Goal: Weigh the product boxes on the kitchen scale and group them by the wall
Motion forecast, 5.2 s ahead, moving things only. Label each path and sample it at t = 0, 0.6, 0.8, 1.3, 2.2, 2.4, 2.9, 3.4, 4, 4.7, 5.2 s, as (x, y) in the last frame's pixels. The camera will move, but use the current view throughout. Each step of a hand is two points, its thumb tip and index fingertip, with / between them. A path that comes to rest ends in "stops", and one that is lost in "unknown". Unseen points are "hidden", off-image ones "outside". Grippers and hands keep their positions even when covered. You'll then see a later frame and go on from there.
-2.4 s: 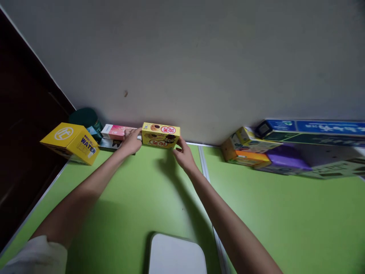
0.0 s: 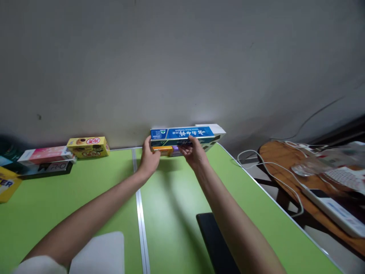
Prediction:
blue toothpaste box: (181, 136) (98, 256) (101, 261) (102, 259) (98, 265) (97, 265) (98, 264) (96, 269) (85, 266) (74, 271) (58, 229)
right hand: (187, 136)/(186, 138) (138, 258)/(140, 243) (134, 262)/(135, 248) (154, 259)/(154, 247) (137, 273)/(140, 252) outside/(139, 251) (133, 268)/(137, 251) (130, 271)/(137, 256) (120, 266)/(128, 249) (112, 266)/(122, 252) (87, 228)/(100, 216)

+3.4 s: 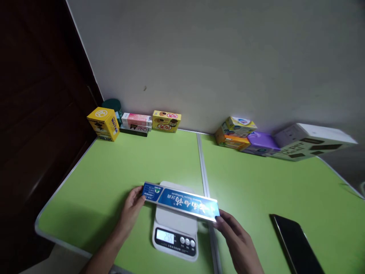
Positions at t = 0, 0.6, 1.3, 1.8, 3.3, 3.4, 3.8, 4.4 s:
blue toothpaste box: (180, 202) (175, 195) (171, 193) (158, 165) (135, 134) stops
left hand: (148, 194)/(145, 187) (141, 187)/(139, 181) (138, 186)/(137, 179) (126, 161)/(126, 157) (156, 160)/(156, 150) (171, 169)/(168, 157) (234, 159)/(232, 143) (249, 133)/(244, 118)
right hand: (216, 215)/(212, 211) (209, 207)/(206, 203) (206, 203)/(203, 201) (185, 171)/(186, 169) (161, 160)/(157, 153) (173, 169)/(166, 158) (250, 157)/(245, 147) (260, 130)/(256, 120)

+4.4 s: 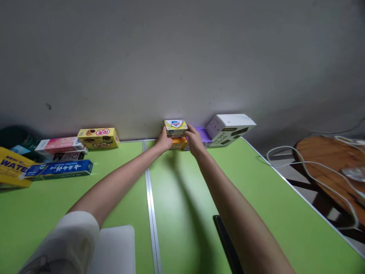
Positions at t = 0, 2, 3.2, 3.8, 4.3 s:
yellow and white soap box: (176, 127) (86, 255) (46, 143) stops
left hand: (175, 140)/(170, 124) (64, 273)/(86, 239) (65, 175)/(68, 157) (173, 157)/(176, 151) (166, 125)/(173, 130)

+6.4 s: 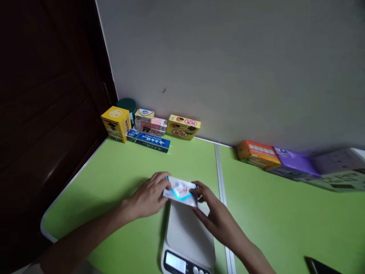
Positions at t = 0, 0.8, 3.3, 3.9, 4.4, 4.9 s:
white and blue soap box: (181, 191) (147, 109) stops
orange soap pack: (258, 155) (258, 155) (252, 181) (196, 225) stops
left hand: (163, 195)/(170, 191) (148, 126)/(150, 111) (226, 195)/(227, 170) (169, 260)/(170, 218) (148, 244)/(151, 204) (161, 240)/(165, 206)
right hand: (194, 204)/(190, 192) (152, 114)/(151, 109) (289, 217)/(271, 180) outside/(217, 238) outside/(261, 258) outside/(245, 245)

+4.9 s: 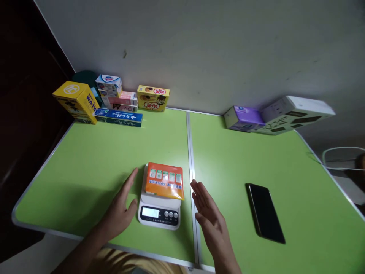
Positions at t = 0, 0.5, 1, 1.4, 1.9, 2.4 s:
orange soap pack: (165, 181) (166, 180) (131, 150) (107, 127) (107, 113) (108, 96)
left hand: (134, 199)/(135, 172) (151, 198)/(150, 159) (111, 143)/(120, 142) (93, 128)/(99, 128) (91, 117)/(95, 114) (101, 100)/(95, 100)
right hand: (197, 208)/(200, 184) (173, 196)/(180, 166) (138, 141)/(134, 147) (108, 120)/(108, 130) (107, 111)/(108, 114) (110, 100)/(110, 99)

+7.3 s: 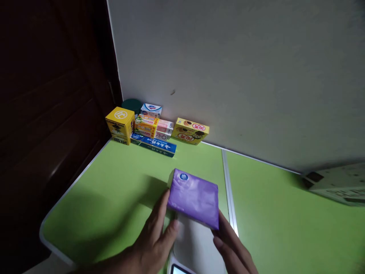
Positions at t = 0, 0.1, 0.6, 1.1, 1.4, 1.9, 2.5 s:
purple tissue pack: (194, 198) (189, 177) (168, 139) (165, 134) stops
left hand: (176, 217)/(168, 190) (172, 190)/(165, 172) (160, 137)/(156, 133) (162, 142)/(156, 136) (221, 190)/(212, 178) outside outside
right hand: (210, 222)/(210, 199) (203, 203)/(205, 183) (175, 146)/(178, 135) (180, 153)/(184, 142) (227, 216)/(213, 182) outside outside

